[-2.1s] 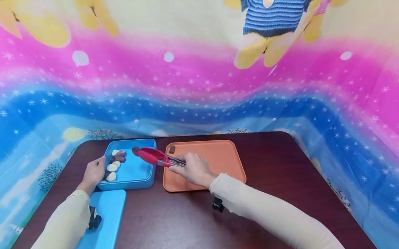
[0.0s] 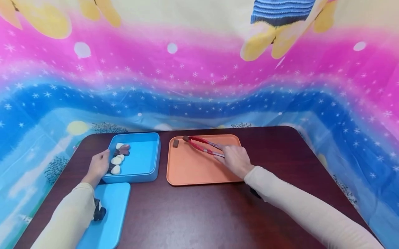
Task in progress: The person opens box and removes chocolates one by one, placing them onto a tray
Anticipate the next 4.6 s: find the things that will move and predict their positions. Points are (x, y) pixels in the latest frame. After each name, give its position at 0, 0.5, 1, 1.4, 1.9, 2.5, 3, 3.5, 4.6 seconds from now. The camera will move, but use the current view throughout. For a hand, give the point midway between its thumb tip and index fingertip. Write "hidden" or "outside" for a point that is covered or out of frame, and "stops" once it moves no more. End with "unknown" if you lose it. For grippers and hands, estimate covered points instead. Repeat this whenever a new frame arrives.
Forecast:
red kitchen tongs: (206, 147) (207, 147) (205, 147) (206, 148) (207, 149) (205, 147) (198, 150) (187, 152) (164, 157)
right hand: (217, 152) (216, 152) (218, 147) (218, 149) (215, 152) (211, 151) (204, 154) (195, 157) (172, 165)

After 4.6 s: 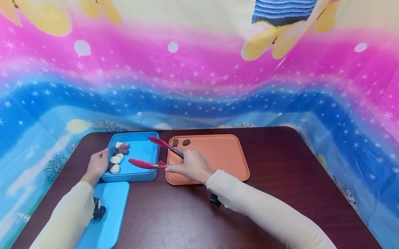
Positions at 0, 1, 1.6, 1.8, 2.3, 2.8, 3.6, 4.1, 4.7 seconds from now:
red kitchen tongs: (163, 157) (141, 159) (131, 165) (129, 166) (132, 165) (139, 162) (148, 157) (159, 156) (177, 156)
white heart-shaped chocolate: (115, 169) (115, 169) (115, 169) (115, 169) (113, 168) (117, 161) (124, 151) (133, 148) (151, 146)
right hand: (172, 164) (152, 163) (147, 170) (145, 171) (148, 171) (152, 171) (160, 162) (169, 163) (187, 164)

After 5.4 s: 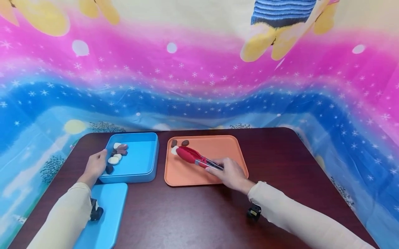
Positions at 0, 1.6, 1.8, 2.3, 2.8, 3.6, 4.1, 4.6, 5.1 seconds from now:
red kitchen tongs: (199, 160) (205, 157) (200, 157) (181, 160) (168, 161) (155, 156) (147, 155) (143, 154) (142, 154)
white heart-shaped chocolate: (175, 150) (190, 154) stops
right hand: (208, 166) (213, 166) (208, 165) (191, 164) (177, 166) (162, 163) (156, 159) (151, 159) (150, 157)

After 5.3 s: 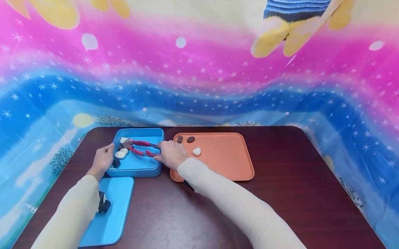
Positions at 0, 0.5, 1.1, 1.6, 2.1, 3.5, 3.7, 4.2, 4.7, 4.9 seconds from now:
red kitchen tongs: (148, 149) (148, 150) (144, 152) (143, 151) (144, 152) (174, 161) (181, 163) (196, 163) (216, 164) (224, 164)
rectangular brown chocolate: (128, 146) (128, 146) (126, 146) (123, 144) (122, 143) (146, 148) (152, 149) (169, 147) (191, 147) (198, 146)
right hand: (157, 155) (156, 155) (153, 158) (152, 156) (154, 156) (185, 168) (192, 169) (208, 169) (228, 171) (234, 170)

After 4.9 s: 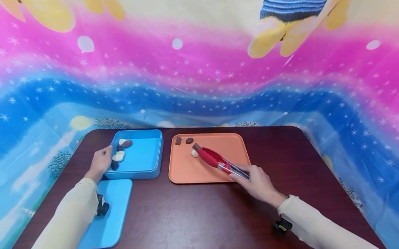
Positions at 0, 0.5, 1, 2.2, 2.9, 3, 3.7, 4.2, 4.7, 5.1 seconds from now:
red kitchen tongs: (223, 165) (233, 164) (234, 164) (220, 161) (203, 158) (200, 157) (184, 151) (171, 151) (159, 154) (151, 153)
rectangular brown chocolate: (196, 147) (209, 148) stops
right hand: (233, 171) (242, 171) (243, 171) (229, 167) (211, 163) (209, 162) (191, 157) (179, 156) (167, 156) (158, 155)

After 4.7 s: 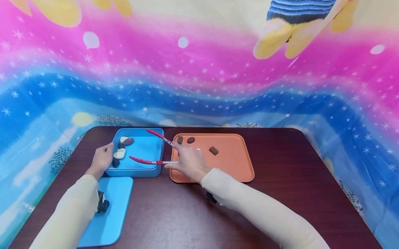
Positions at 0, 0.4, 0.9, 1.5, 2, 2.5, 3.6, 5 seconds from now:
red kitchen tongs: (161, 152) (153, 152) (146, 153) (140, 156) (138, 158) (140, 156) (160, 150) (198, 165)
rounded white chocolate: (118, 155) (118, 155) (118, 155) (118, 155) (118, 155) (120, 152) (132, 139) (171, 150)
right hand: (169, 154) (160, 154) (154, 154) (148, 156) (147, 158) (150, 159) (171, 156) (210, 171)

